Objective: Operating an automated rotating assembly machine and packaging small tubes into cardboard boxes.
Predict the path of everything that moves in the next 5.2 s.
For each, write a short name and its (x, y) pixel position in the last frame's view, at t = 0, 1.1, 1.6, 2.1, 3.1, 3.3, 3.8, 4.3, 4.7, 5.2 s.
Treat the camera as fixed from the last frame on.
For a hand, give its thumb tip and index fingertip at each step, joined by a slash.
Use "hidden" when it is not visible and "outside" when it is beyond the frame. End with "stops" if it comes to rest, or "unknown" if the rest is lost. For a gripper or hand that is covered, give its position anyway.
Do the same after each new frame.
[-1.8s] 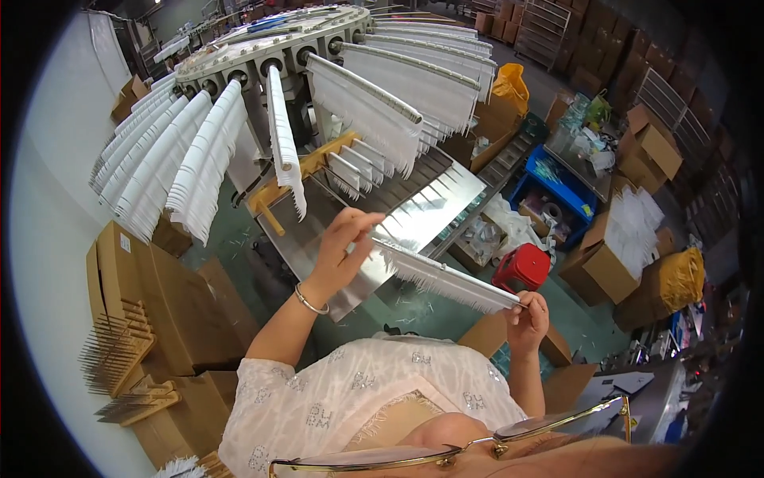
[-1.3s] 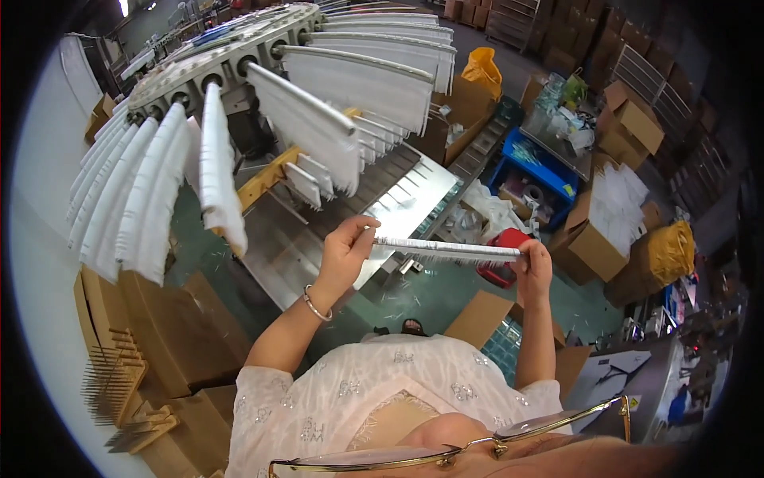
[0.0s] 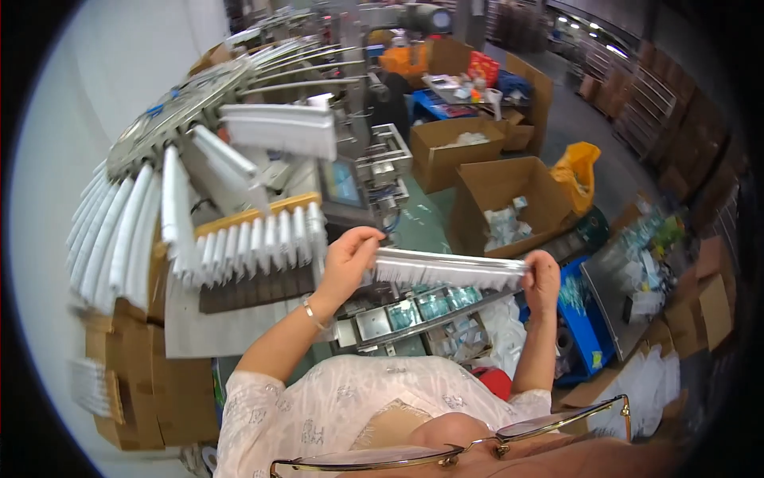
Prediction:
thin metal transfer rod: (451, 258) (421, 99) (323, 87) (308, 91) (427, 102) (463, 181) (237, 357) (168, 327) (185, 336) (198, 347)
bunch of white plastic picks: (449, 270) (418, 112) (309, 101) (295, 104) stops
bunch of white plastic picks: hidden hidden hidden hidden hidden hidden hidden (214, 271) (255, 342) (263, 353)
left hand: (377, 238)/(383, 236) (337, 99)/(341, 77) (417, 257)/(433, 239) (281, 325)/(283, 319) (282, 333)/(285, 330) (253, 338)/(255, 334) (187, 278)/(192, 268) (205, 258)/(205, 259) (207, 250)/(214, 254) (214, 283)/(215, 267)
right hand: (542, 257)/(526, 264) (504, 111)/(495, 115) (386, 73)/(375, 79) (393, 71)/(380, 86) (521, 103)/(503, 116) (544, 182)/(531, 195) (260, 399)/(255, 390) (182, 379)/(176, 372) (204, 411)/(198, 403) (215, 418)/(212, 413)

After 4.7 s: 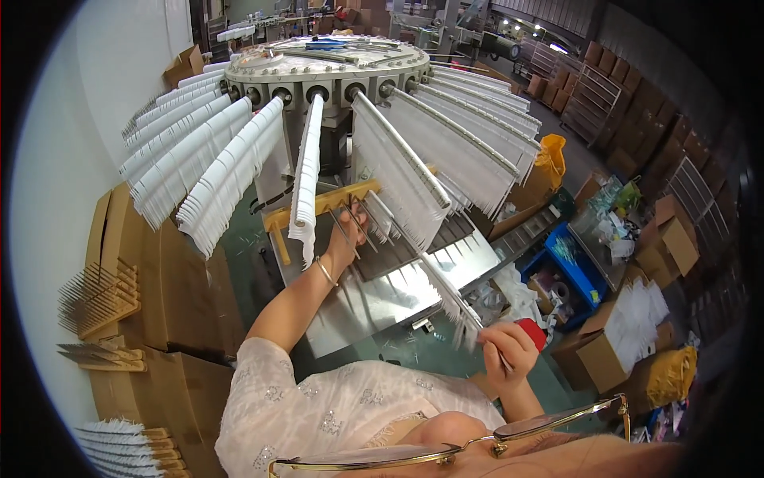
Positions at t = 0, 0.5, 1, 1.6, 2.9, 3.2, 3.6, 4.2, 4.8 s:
thin metal transfer rod: (436, 275) (456, 280) (455, 275) (550, 258) (510, 107) (499, 83) (460, 72) (446, 73) (444, 71)
bunch of white plastic picks: (439, 287) (454, 292) (443, 285) (535, 273) (496, 119) (480, 94) (430, 82) stops
left hand: (359, 208)/(366, 212) (381, 239)/(383, 221) (387, 251)/(398, 219) (507, 228)/(512, 222) (483, 99)/(486, 88) (467, 79)/(471, 67) (503, 146)/(505, 136) (485, 245)/(482, 240) (458, 256)/(457, 254)
right hand: (492, 339)/(489, 331) (502, 339)/(501, 334) (499, 329)/(491, 322) (598, 278)/(585, 281) (539, 118)/(534, 118) (528, 89)/(522, 89) (487, 72)/(478, 72) stops

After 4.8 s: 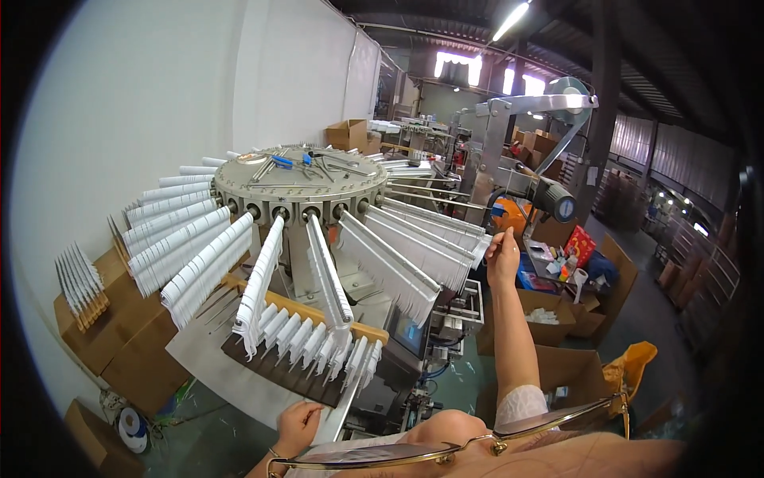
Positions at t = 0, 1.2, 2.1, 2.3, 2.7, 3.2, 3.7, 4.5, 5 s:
thin metal transfer rod: (442, 221) (447, 221) (445, 220) (446, 220) (446, 221) (446, 221) (454, 224) (532, 402) (332, 434)
left hand: (319, 411)/(321, 409) (323, 412)/(325, 409) (321, 412)/(325, 409) (322, 412)/(324, 410) (322, 412)/(325, 410) (323, 412)/(325, 410) (324, 413)/(326, 410) (329, 421)/(333, 420) (289, 411)/(293, 407)
right hand: (513, 228)/(498, 240) (522, 230)/(507, 241) (521, 230)/(507, 241) (522, 230)/(507, 241) (522, 228)/(506, 239) (522, 230)/(507, 240) (530, 231)/(514, 243) (557, 398)/(541, 407) (411, 467)/(405, 462)

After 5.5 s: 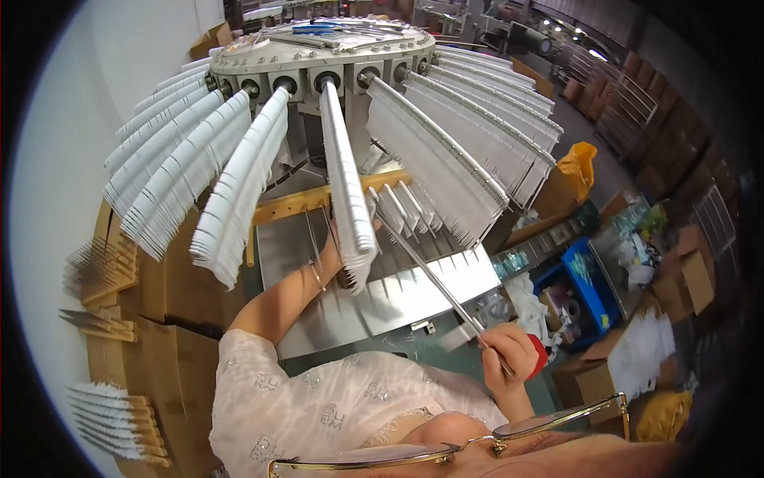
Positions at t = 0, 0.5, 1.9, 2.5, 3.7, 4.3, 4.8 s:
thin metal transfer rod: (436, 283) (436, 297) (473, 284) (508, 300) (566, 209) (520, 121) (491, 56)
bunch of white plastic picks: hidden (425, 282) (469, 292) (499, 308) (566, 219) (518, 129) (485, 66)
left hand: (362, 219)/(364, 206) (371, 248)/(371, 232) (406, 232)/(405, 216) (447, 265)/(461, 236) (526, 195)/(529, 189) (485, 110)/(483, 107) (459, 54)/(462, 39)
right hand: (490, 344)/(490, 334) (470, 363)/(472, 354) (506, 346)/(508, 340) (560, 370)/(552, 361) (609, 216)/(600, 223) (554, 126)/(548, 128) (519, 64)/(514, 64)

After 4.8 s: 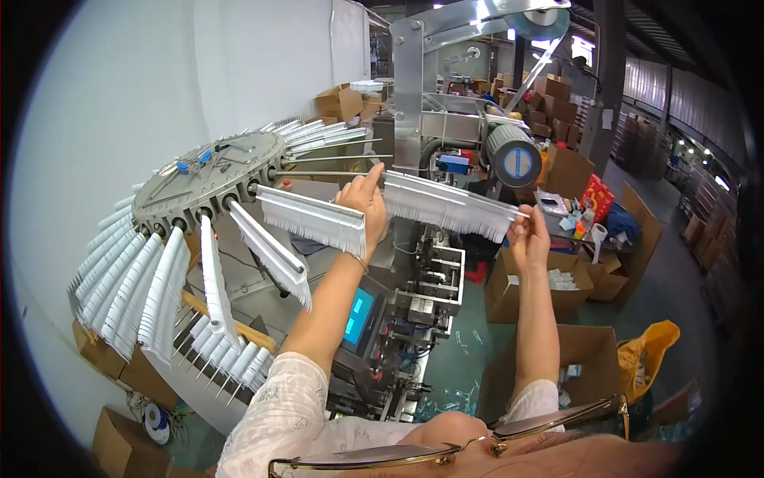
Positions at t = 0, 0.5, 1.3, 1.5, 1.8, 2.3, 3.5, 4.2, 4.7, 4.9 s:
thin metal transfer rod: (454, 191) (356, 172) (349, 175) (355, 174) (354, 174) (354, 172) (399, 178) (492, 222) (359, 418) (272, 432)
bunch of white plastic picks: (449, 207) (347, 186) (349, 184) (353, 184) (352, 184) (351, 182) (344, 182) (344, 182) hidden hidden
left hand: (373, 189)/(378, 164) (387, 328)/(388, 310) (319, 399)/(323, 395) (320, 402)/(324, 398) (320, 404)/(323, 399) (319, 403)/(322, 397) (328, 410)/(331, 404) (333, 427)/(342, 422) (217, 429)/(237, 427) (216, 368)/(225, 370)
right hand: (535, 205)/(522, 205) (429, 167)/(419, 170) (436, 163)/(421, 181) (440, 163)/(425, 180) (444, 163)/(427, 179) (445, 163)/(429, 179) (472, 168)/(463, 181) (565, 238)/(558, 250) (424, 476)/(410, 474) outside

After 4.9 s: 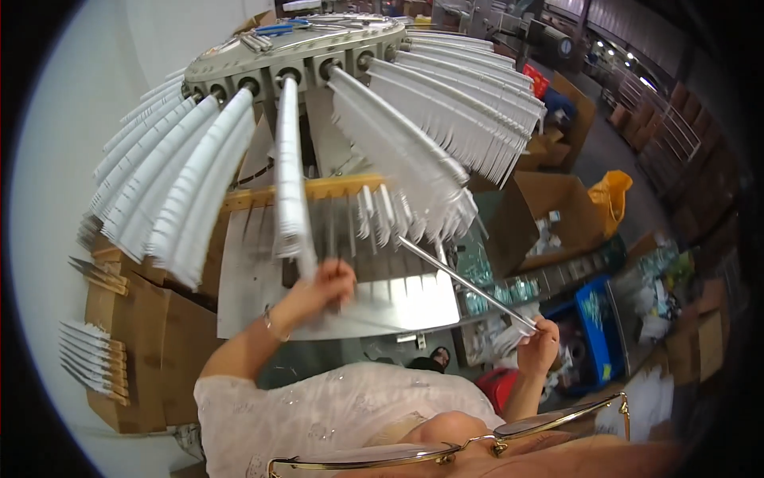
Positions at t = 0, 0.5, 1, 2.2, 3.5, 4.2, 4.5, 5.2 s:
thin metal transfer rod: (468, 286) (381, 312) (408, 314) (463, 325) (317, 265) hidden hidden hidden
bunch of white plastic picks: (365, 217) (393, 264) (424, 315) (450, 335) (332, 280) (413, 219) hidden hidden
left hand: (349, 280)/(356, 279) (347, 205)/(352, 209) (367, 198)/(374, 196) (393, 297)/(413, 262) (245, 273)/(243, 254) (466, 276)/(463, 269) (467, 268)/(466, 261) (419, 238)/(412, 229)
right hand: (551, 335)/(540, 327) (415, 377)/(412, 368) (433, 399)/(436, 391) (516, 415)/(505, 402) (389, 266)/(384, 266) (454, 251)/(452, 247) (454, 251)/(452, 249) (461, 260)/(460, 258)

